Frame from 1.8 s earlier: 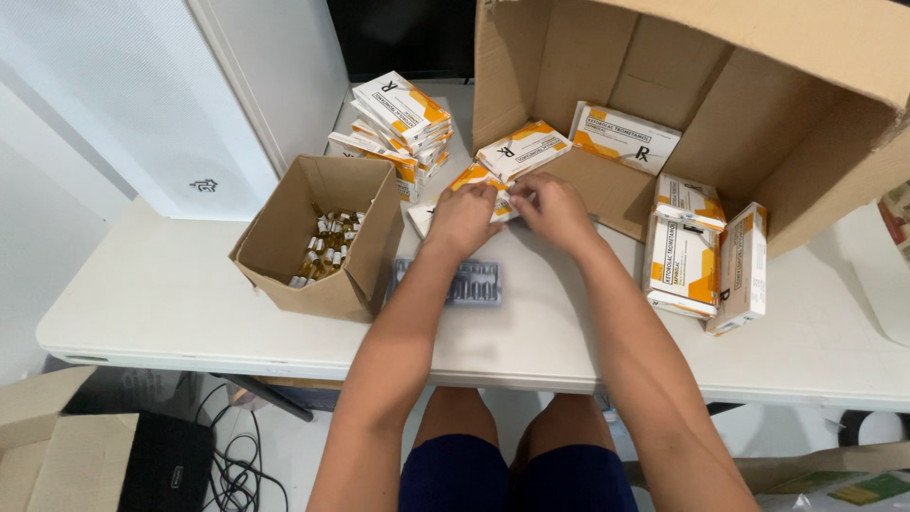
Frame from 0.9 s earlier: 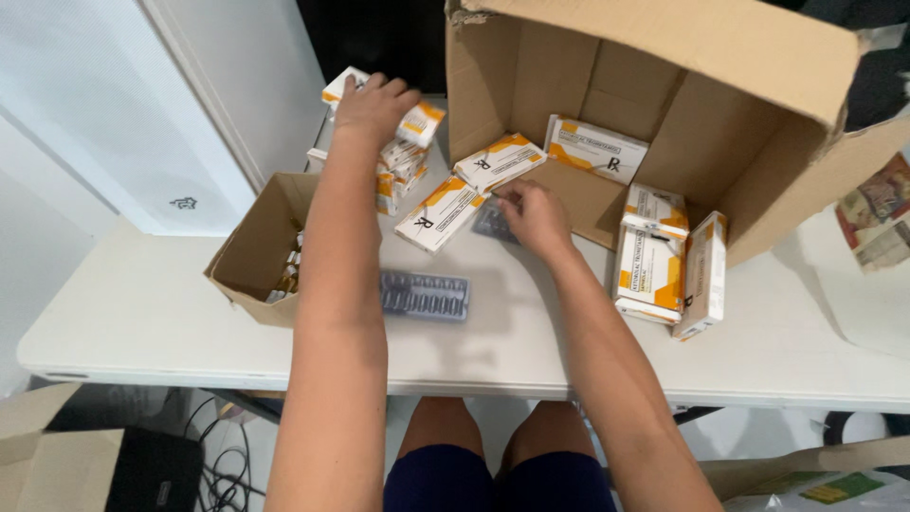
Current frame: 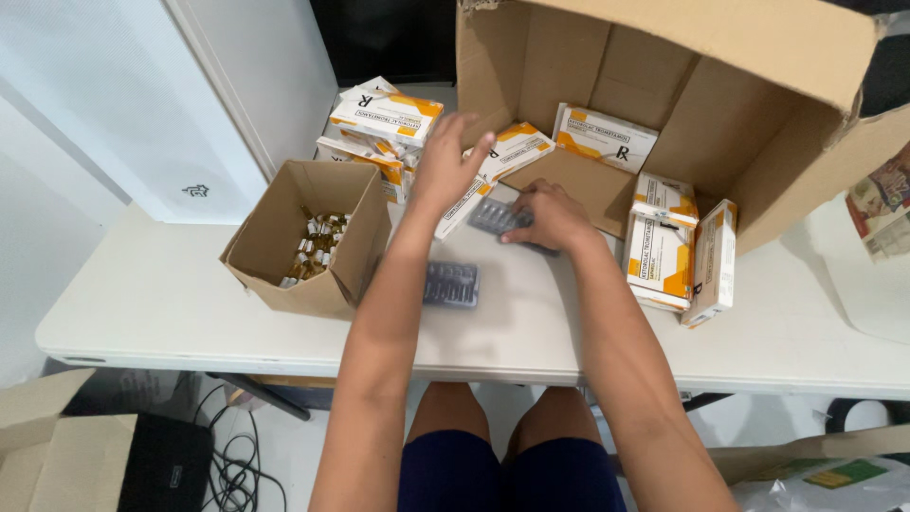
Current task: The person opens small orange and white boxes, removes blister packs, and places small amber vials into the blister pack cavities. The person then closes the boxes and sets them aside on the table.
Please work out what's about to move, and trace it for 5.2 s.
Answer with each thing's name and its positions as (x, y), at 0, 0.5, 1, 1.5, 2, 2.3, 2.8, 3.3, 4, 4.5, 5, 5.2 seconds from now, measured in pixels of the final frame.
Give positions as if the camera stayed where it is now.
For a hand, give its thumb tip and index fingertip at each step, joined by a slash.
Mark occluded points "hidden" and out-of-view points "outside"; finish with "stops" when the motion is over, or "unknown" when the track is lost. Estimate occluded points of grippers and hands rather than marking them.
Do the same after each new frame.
clear plastic blister tray: (500, 219) (506, 179) (499, 171) (531, 159) (472, 149) (470, 155) (471, 149) (500, 151) (535, 190) (533, 172) (512, 180) (508, 179)
clear plastic blister tray: (506, 223) (514, 208) (517, 199) (506, 240) stops
small amber vial: hidden hidden hidden hidden hidden hidden hidden (388, 148) (482, 170) (475, 168) (469, 166) (463, 163)
left hand: (491, 135)/(473, 116) (486, 154)/(460, 122) (497, 169)/(473, 136) (524, 231)/(531, 157) (457, 153)/(448, 135) (448, 156)/(442, 143) (441, 161)/(439, 148) (446, 157)/(442, 141) (484, 177)/(497, 159) (477, 168)/(489, 154) (477, 171)/(484, 166) (470, 166)/(479, 163)
right hand: (505, 246)/(514, 212) (506, 193)/(509, 178) (523, 170)/(521, 173) (558, 147)/(552, 151) (385, 193)/(384, 179) (307, 248)/(288, 218) (328, 226)/(322, 229) (395, 150)/(390, 143) (491, 175)/(492, 168) (396, 186)/(390, 181) (320, 260)/(313, 257) (329, 258)/(327, 257)

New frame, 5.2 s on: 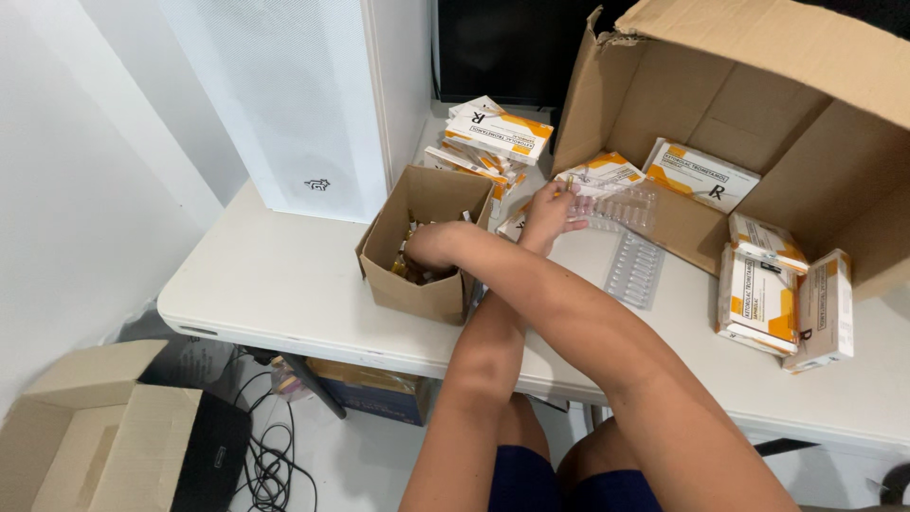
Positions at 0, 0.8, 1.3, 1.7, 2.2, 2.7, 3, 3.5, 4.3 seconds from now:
small amber vial: hidden (506, 159) (582, 184) (574, 186) (565, 188) (558, 188) (561, 191) (566, 196) (555, 191)
left hand: (571, 191)/(578, 189) (548, 178)/(564, 171) (579, 190)/(580, 181) (578, 195)/(577, 182) (571, 197)/(570, 181) (563, 194)/(560, 179) (558, 182)/(562, 177) (582, 207)/(574, 185) (569, 204)/(561, 185)
right hand: (428, 265)/(423, 264) (511, 170)/(496, 153) (600, 192)/(587, 186) (532, 185)/(523, 177) (447, 253)/(444, 253) (446, 232)/(444, 233) (587, 172)/(586, 169) (594, 195)/(595, 180) (440, 264)/(440, 262)

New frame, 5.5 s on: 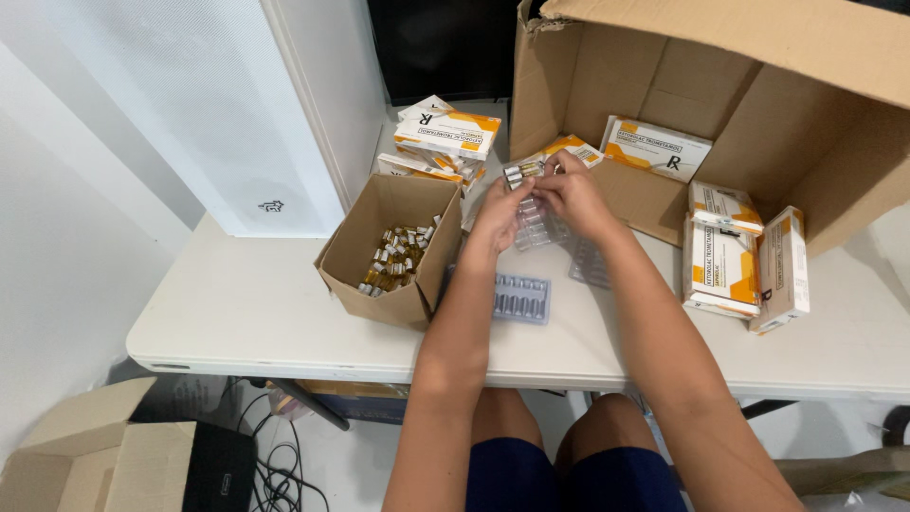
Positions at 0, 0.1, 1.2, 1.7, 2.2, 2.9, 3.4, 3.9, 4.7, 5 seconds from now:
clear plastic blister tray: (530, 210) (531, 208) (532, 200) (531, 209) (518, 227) (529, 200) (530, 209) stops
small amber vial: hidden hidden hidden hidden hidden hidden (533, 183) (530, 206) (529, 213) (525, 212)
left hand: (526, 178)/(528, 174) (528, 180)/(529, 174) (509, 173)/(518, 169) (508, 169)/(527, 169) (521, 181)/(517, 169) (505, 166)/(519, 169) (502, 169)/(528, 171) (522, 186)/(524, 175) (521, 194)/(522, 173) (522, 208)/(527, 176)
right hand: (539, 195)/(530, 182) (538, 194)/(526, 179) (376, 246)/(365, 242) (531, 190)/(526, 183) (486, 187)/(481, 176) (389, 269)/(388, 268) (527, 180)/(523, 174) (541, 212)/(533, 198) (539, 217)/(533, 210) (542, 217)/(531, 208)

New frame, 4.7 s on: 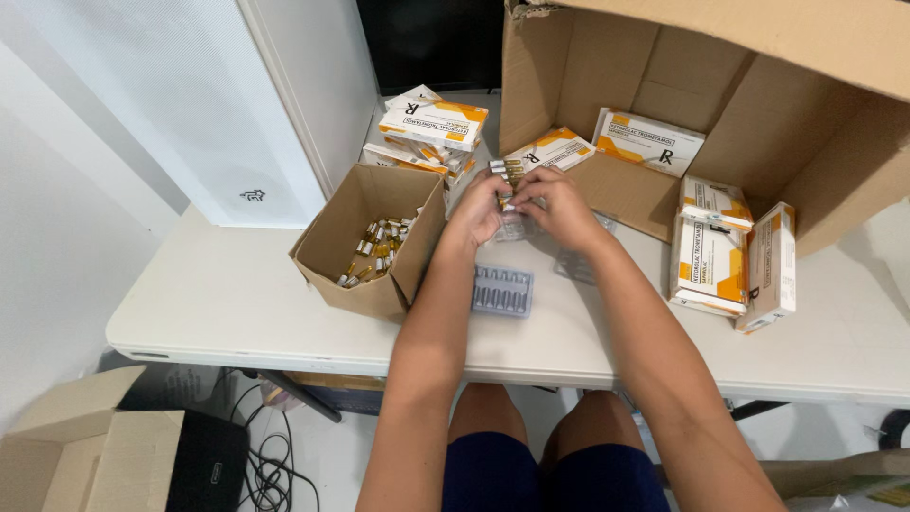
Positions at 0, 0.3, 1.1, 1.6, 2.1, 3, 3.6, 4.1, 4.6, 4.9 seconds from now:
clear plastic blister tray: (510, 206) (509, 203) (512, 197) (512, 195) (508, 190) (508, 180) (505, 181) (504, 187) stops
small amber vial: (505, 165) (499, 165) (494, 164) (495, 164) (500, 154) (490, 151) stops
small amber vial: (506, 171) (502, 172) (498, 171) (498, 169) (502, 160) (497, 158) stops
small amber vial: (510, 178) (503, 178) (501, 176) (506, 176) (505, 167) stops
left hand: (506, 187)/(508, 165) (508, 201)/(514, 169) (510, 180)/(502, 166) (508, 177)/(497, 165) (495, 165)/(520, 168) (486, 160)/(508, 163) (490, 159)/(506, 164) stops
right hand: (522, 210)/(516, 203) (526, 210)/(514, 200) (364, 282)/(352, 262) (366, 263)/(364, 265) (513, 191)/(510, 182) (375, 224)/(372, 218) (368, 256)/(368, 258) (382, 251)/(379, 250) (376, 266)/(379, 262) (375, 232)/(370, 235)

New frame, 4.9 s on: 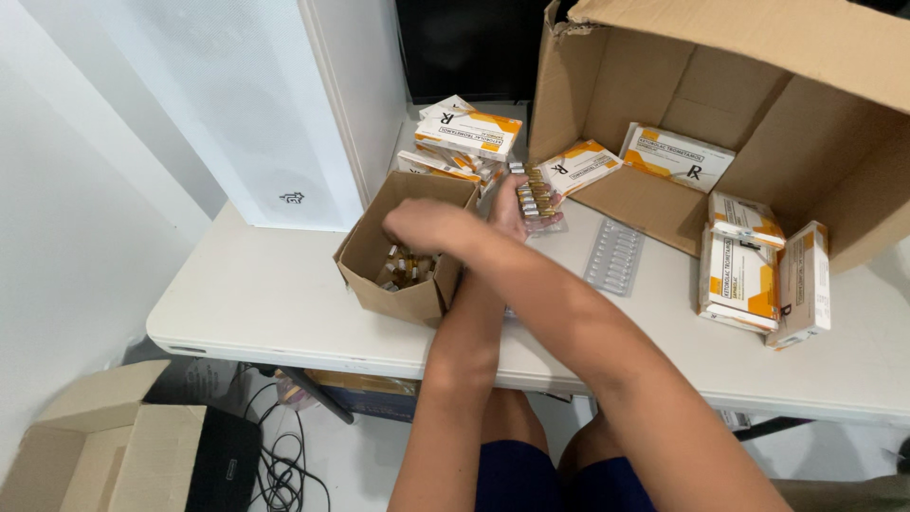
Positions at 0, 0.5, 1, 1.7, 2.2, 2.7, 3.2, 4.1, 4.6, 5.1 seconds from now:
clear plastic blister tray: (536, 199) (541, 193) (528, 198) (528, 179) (532, 171) (536, 184) (534, 187) (583, 213) (575, 216) (562, 203)
orange and white medicine box: (745, 218) (745, 218) (745, 218) (745, 218) (745, 218) (745, 218) (745, 218) (745, 218) (765, 220) (667, 218)
small amber vial: (523, 166) (530, 163) (518, 166) (511, 154) (522, 142) (525, 152) (523, 154) (594, 182) (605, 182) hidden
small amber vial: (526, 172) (532, 169) (521, 172) (515, 159) (524, 148) (527, 159) (526, 160) (592, 189) (603, 189) hidden
small amber vial: (532, 181) (536, 176) (522, 178) (522, 163) (530, 153) (530, 164) (526, 168) (569, 185) (596, 197) hidden
small amber vial: (533, 188) (537, 182) (522, 185) (526, 170) (532, 160) (532, 170) (529, 173) (570, 192) (595, 204) hidden
small amber vial: (535, 193) (537, 189) (524, 192) (530, 177) (535, 167) (533, 173) (530, 180) (569, 199) (593, 211) hidden
small amber vial: (539, 212) (534, 209) (528, 206) hidden hidden (539, 192) hidden hidden (593, 225) hidden
small amber vial: (537, 203) (539, 195) (526, 200) (533, 184) (538, 173) (536, 180) (533, 188) (570, 207) (593, 218) hidden
small amber vial: hidden (548, 201) (534, 216) (547, 197) (547, 195) (543, 204) (542, 213) (577, 237) (590, 240) hidden
left hand: (523, 176)/(542, 184) (525, 169)/(551, 176) (514, 168)/(535, 174) (538, 185)/(517, 158) (540, 194)/(523, 149) (529, 177)/(539, 164) (542, 207)/(521, 155) (604, 195)/(571, 157) (783, 223)/(791, 220) (682, 231)/(690, 226)
right hand: (412, 237)/(406, 239) (550, 200)/(551, 197) (548, 226)/(538, 215) (398, 280)/(393, 273) (390, 270)/(394, 273) (563, 198)/(558, 190) (576, 222)/(561, 202) (594, 205)/(593, 196) stops

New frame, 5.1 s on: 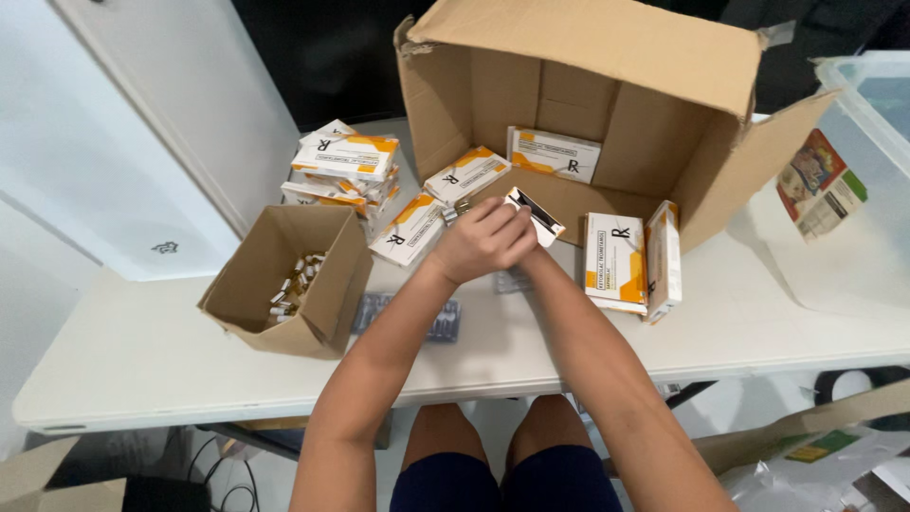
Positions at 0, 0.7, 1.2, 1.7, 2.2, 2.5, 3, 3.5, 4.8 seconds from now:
clear plastic blister tray: (455, 212) (463, 256) stops
orange and white medicine box: (532, 216) (482, 179) (434, 234) (452, 233) (398, 202) (390, 200) (398, 200) (397, 209) (416, 256)
folded white paper leaflet: hidden hidden hidden hidden hidden hidden hidden (509, 161) (448, 198)
left hand: (519, 232)/(523, 226) (473, 236)/(455, 215) (418, 206)/(375, 180) (426, 210)/(428, 202) (382, 191)/(389, 183) (375, 194)/(399, 190) (382, 194)/(377, 187) (360, 192)/(388, 179) (407, 196)/(433, 199)
right hand: (484, 212)/(479, 200) (495, 182)/(505, 163) (424, 233)/(415, 215) (448, 282)/(415, 227) (426, 227)/(419, 206) (438, 231)/(424, 225) (449, 220)/(447, 212) (545, 156)/(540, 162) (476, 192)/(479, 195)

